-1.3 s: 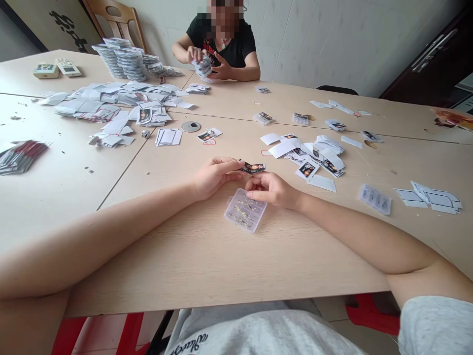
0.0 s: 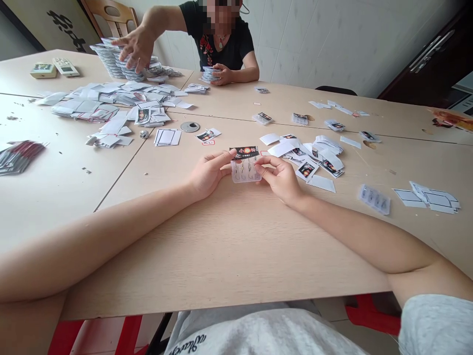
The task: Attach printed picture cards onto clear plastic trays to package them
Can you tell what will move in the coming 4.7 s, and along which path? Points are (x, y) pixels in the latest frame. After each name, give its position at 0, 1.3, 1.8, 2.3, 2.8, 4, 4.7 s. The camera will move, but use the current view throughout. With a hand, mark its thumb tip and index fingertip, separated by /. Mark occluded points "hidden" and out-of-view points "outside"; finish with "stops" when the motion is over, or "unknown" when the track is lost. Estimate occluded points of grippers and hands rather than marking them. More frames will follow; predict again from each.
black printed picture card: (245, 153) (250, 164) (250, 166) stops
clear plastic tray: (246, 167) (247, 172) (247, 174) stops
left hand: (238, 151)/(244, 160) (244, 159)/(248, 170) (245, 162)/(246, 172) (244, 163)/(236, 176) (244, 165)/(237, 170) (243, 164)/(235, 169) (244, 167)/(235, 173)
right hand: (254, 167)/(256, 167) (261, 162)/(254, 170) (258, 163)/(256, 174) (258, 163)/(264, 179) (258, 164)/(264, 179) (258, 165)/(264, 179) (259, 167)/(267, 181)

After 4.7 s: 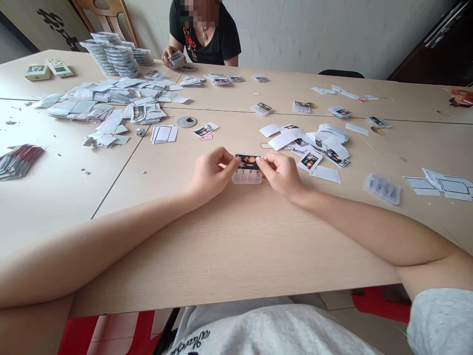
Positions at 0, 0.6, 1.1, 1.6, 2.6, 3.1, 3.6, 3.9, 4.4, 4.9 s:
black printed picture card: (248, 162) (248, 162) (248, 162) (248, 162) (248, 162) (248, 163) (249, 161) (249, 160) (250, 157) (243, 172)
clear plastic tray: (248, 170) (248, 171) (248, 171) (248, 170) (249, 171) (249, 172) (249, 170) (250, 169) (250, 167) (244, 181)
left hand: (242, 160)/(233, 168) (240, 161)/(232, 170) (240, 162)/(232, 170) (240, 162)/(231, 170) (238, 163)/(232, 170) (239, 163)/(231, 171) (239, 160)/(232, 168) (241, 159)/(232, 168) (246, 155)/(240, 163) (251, 163)/(244, 173)
right hand: (257, 159)/(267, 174) (258, 159)/(270, 173) (258, 158)/(271, 173) (258, 159)/(271, 173) (259, 159)/(272, 172) (258, 160)/(272, 173) (260, 158)/(278, 174) (261, 159)/(278, 174) (261, 154)/(280, 171) (252, 169)/(274, 180)

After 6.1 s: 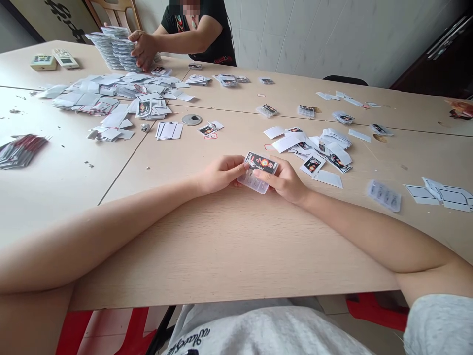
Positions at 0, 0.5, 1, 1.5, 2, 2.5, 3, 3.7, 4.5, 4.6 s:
black printed picture card: (262, 164) (261, 164) (259, 167) (258, 173) (261, 169) (262, 164) (268, 157) stops
clear plastic tray: (257, 174) (256, 174) (256, 176) (255, 182) (258, 178) (259, 173) (264, 165) stops
left hand: (256, 164)/(252, 176) (256, 169)/(251, 176) (257, 171)/(250, 179) (254, 162)/(245, 182) (251, 164)/(246, 178) (244, 161)/(248, 160) (248, 159)/(248, 169) (248, 164)/(250, 173) (246, 163)/(248, 169) (247, 160)/(250, 172)
right hand: (254, 171)/(255, 173) (253, 172)/(254, 174) (258, 164)/(262, 178) (261, 163)/(265, 182) (262, 159)/(256, 175) (265, 156)/(259, 170) (272, 149)/(266, 161) (275, 149)/(273, 166) (277, 150)/(277, 170) (278, 150)/(277, 170)

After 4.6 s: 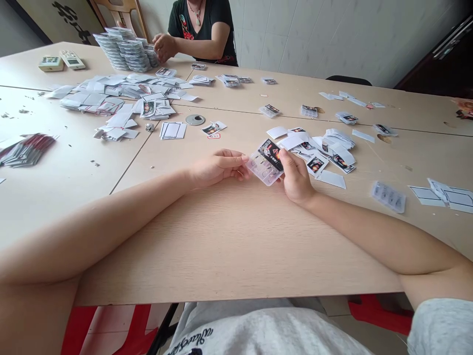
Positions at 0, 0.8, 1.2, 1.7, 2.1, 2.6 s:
left hand: (250, 159)/(253, 172) (244, 145)/(248, 163) (243, 145)/(247, 164) (243, 143)/(247, 158) (243, 148)/(237, 153) (235, 141)/(233, 145)
right hand: (281, 150)/(280, 170) (259, 171)/(261, 164) (258, 172)/(259, 165) (261, 163)/(262, 160) (263, 158)/(264, 157) (256, 171)/(261, 169)

